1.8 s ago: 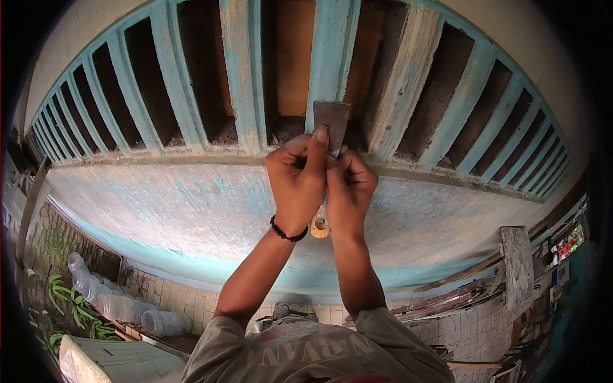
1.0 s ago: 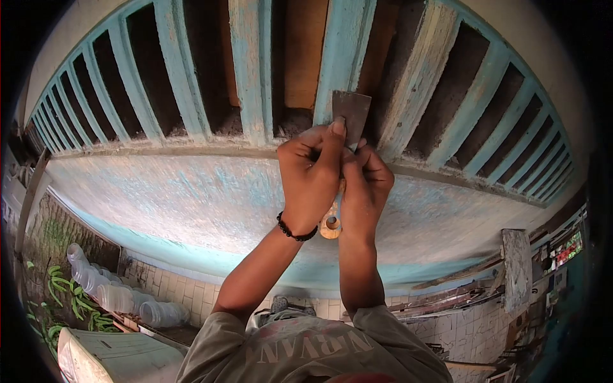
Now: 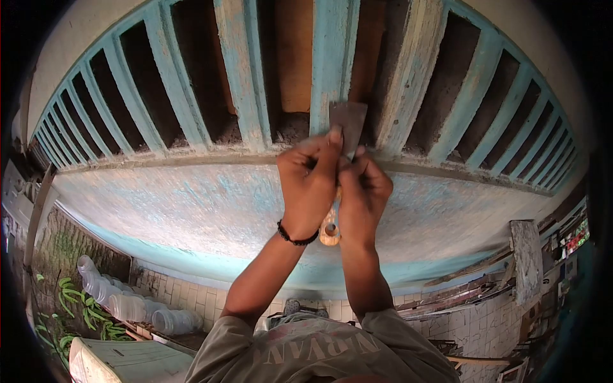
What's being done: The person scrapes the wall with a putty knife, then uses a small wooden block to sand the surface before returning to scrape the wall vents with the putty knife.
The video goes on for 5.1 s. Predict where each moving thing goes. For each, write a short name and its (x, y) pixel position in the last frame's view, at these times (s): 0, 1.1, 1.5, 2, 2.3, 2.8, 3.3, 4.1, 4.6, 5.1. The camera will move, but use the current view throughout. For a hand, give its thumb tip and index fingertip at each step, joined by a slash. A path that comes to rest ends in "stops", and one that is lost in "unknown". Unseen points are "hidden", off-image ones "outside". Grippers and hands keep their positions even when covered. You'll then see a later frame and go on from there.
left hand: (337, 134)/(342, 168) (345, 143)/(349, 174) (340, 140)/(347, 168) (346, 142)/(349, 172) (347, 143)/(351, 172) (345, 145)/(349, 165) (342, 140)/(349, 163) (309, 128)/(295, 101) (314, 128)/(305, 88) (313, 135)/(307, 93)
right hand: (342, 158)/(344, 179) (349, 168)/(350, 187) (345, 163)/(347, 181) (350, 167)/(350, 185) (348, 166)/(351, 187) (349, 164)/(349, 186) (349, 163)/(349, 185) (336, 173)/(347, 139) (338, 157)/(349, 125) (341, 157)/(349, 125)

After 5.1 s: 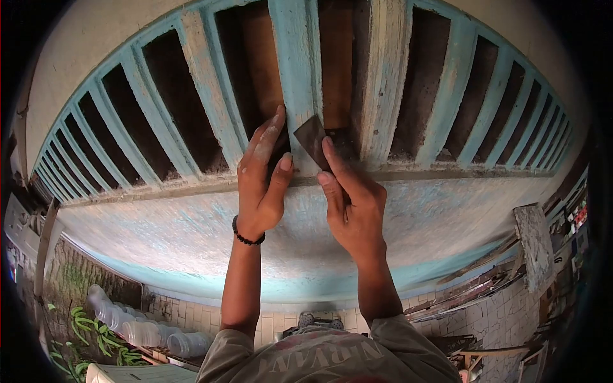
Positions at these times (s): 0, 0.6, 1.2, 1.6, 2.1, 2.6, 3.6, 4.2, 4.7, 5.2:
metal putty knife with yellow handle: (326, 167) (325, 175) (328, 173) (326, 167) (328, 145) (327, 145) (329, 93) (328, 66) (331, 61) (330, 46)
left hand: (291, 158)/(282, 117) (288, 162)/(279, 113) (288, 164)/(281, 112) (289, 164)/(281, 113) (286, 164)/(283, 119) (286, 166)/(282, 119) (290, 186)/(283, 116) stops
right hand: (323, 175)/(326, 143) (324, 188)/(329, 156) (329, 185)/(331, 153) (328, 176)/(329, 146) (329, 157)/(329, 125) (325, 155)/(328, 118) (326, 102)/(325, 65) (326, 79)/(326, 42) (331, 69)/(328, 34) (324, 57)/(322, 22)

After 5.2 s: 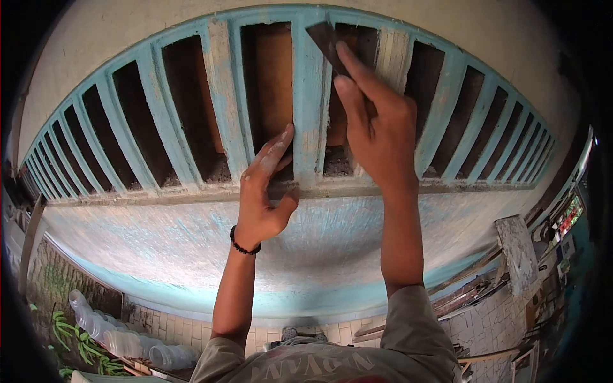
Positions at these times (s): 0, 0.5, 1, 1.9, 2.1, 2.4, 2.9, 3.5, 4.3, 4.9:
metal putty knife with yellow handle: (345, 74) (345, 175) (340, 183) (337, 174) (340, 156) (339, 167) (343, 142) (346, 119) (349, 120) (350, 99)
right hand: (340, 83)/(340, 51) (344, 180)/(348, 142) (334, 187)/(339, 154) (333, 179)/(338, 146) (334, 165)/(339, 130) (334, 176)/(338, 141) (336, 147)/(342, 109) (339, 125)/(343, 87) (342, 126)/(343, 91) (339, 101)/(343, 64)

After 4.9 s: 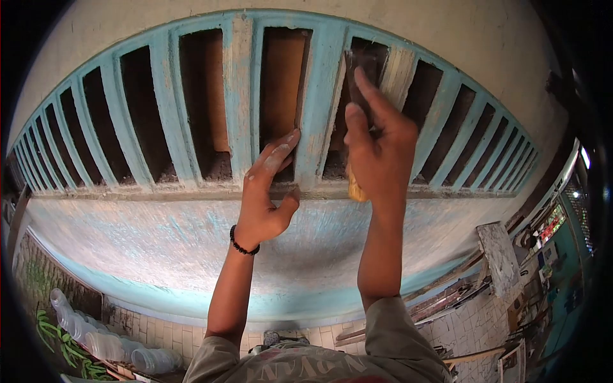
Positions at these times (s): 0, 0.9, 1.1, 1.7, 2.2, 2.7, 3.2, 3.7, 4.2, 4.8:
metal putty knife with yellow handle: (360, 108) (361, 123) (366, 105) (367, 102) (356, 109) (359, 105) (331, 219) (331, 222) (334, 209) (332, 214)
left hand: (288, 196)/(299, 138) (290, 196)/(297, 142) (288, 197)/(299, 141) (291, 198)/(298, 139) (292, 196)/(299, 141) (294, 199)/(301, 143) (294, 203)/(298, 138) (297, 202)/(298, 138) (300, 200)/(304, 138) (302, 198)/(299, 137)
right hand: (350, 109)/(357, 76) (356, 121)/(354, 89) (360, 109)/(357, 78) (357, 94)/(355, 61) (349, 104)/(351, 74) (353, 96)/(354, 61) (325, 224)/(326, 193) (326, 230)/(327, 199) (328, 207)/(331, 182) (324, 211)/(328, 188)

